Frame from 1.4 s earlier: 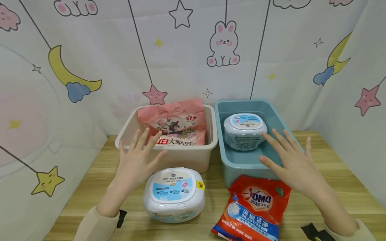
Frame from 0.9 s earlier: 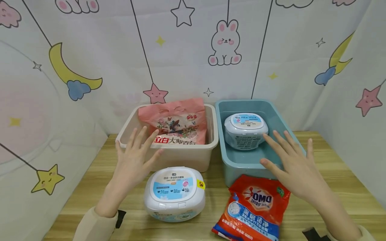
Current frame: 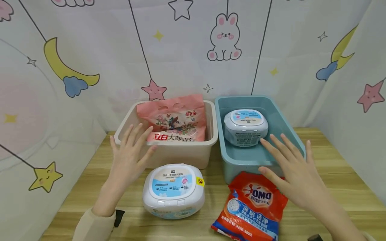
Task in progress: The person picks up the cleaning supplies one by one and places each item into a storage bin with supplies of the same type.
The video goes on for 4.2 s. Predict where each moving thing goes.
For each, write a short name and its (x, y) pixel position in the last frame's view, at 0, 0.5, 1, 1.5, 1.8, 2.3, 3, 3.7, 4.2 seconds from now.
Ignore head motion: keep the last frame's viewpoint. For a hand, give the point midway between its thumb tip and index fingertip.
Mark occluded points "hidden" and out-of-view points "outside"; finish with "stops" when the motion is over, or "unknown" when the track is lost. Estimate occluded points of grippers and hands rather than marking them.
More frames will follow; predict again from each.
left hand: (152, 137) (149, 136) (145, 137) (143, 137) (142, 139) (142, 139) (142, 140) (141, 142) (142, 144)

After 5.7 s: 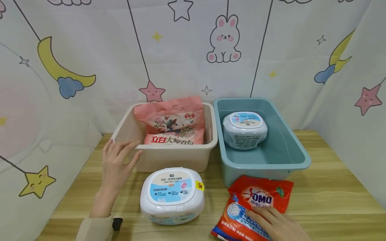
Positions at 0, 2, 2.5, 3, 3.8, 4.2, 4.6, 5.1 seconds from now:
red OMO detergent bag: (253, 210) (253, 210) (254, 211) (253, 215) (248, 223) (248, 222) (251, 219) (251, 217)
right hand: (243, 228) (235, 232) (236, 233) (236, 238) outside outside stops

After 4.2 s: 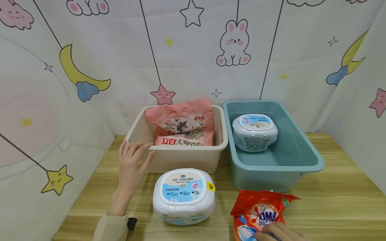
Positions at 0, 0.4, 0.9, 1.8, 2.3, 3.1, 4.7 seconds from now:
red OMO detergent bag: (261, 224) (263, 221) (264, 219) (264, 215) (265, 212) (269, 208) hidden

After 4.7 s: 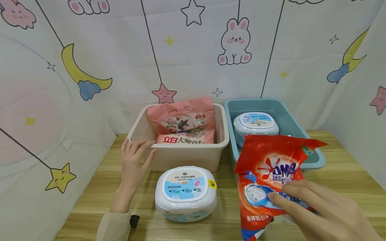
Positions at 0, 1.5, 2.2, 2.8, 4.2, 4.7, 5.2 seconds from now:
red OMO detergent bag: hidden (253, 143) (242, 132) (235, 122) (219, 108) (211, 109) (208, 113)

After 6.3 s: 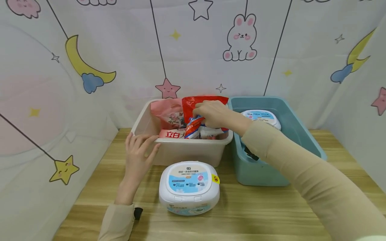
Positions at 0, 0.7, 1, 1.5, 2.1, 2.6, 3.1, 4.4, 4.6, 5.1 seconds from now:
red OMO detergent bag: (204, 120) (202, 127) (202, 129) stops
right hand: (194, 121) (190, 130) (192, 134) (193, 136) (197, 134) (198, 136) (201, 134) (222, 136) (224, 137) (234, 143)

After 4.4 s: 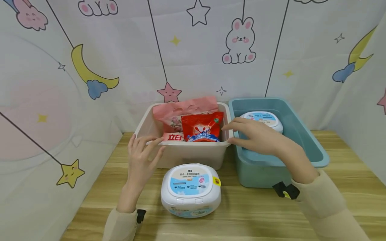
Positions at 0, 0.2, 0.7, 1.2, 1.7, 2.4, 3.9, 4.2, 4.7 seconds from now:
left hand: (162, 143) (162, 143) (164, 145) (170, 149) (180, 152) (186, 161) (199, 176) (200, 178) (203, 184)
right hand: (222, 138) (224, 139) (234, 145) (250, 150) (260, 151) (276, 155) (312, 145) (318, 143) (316, 143)

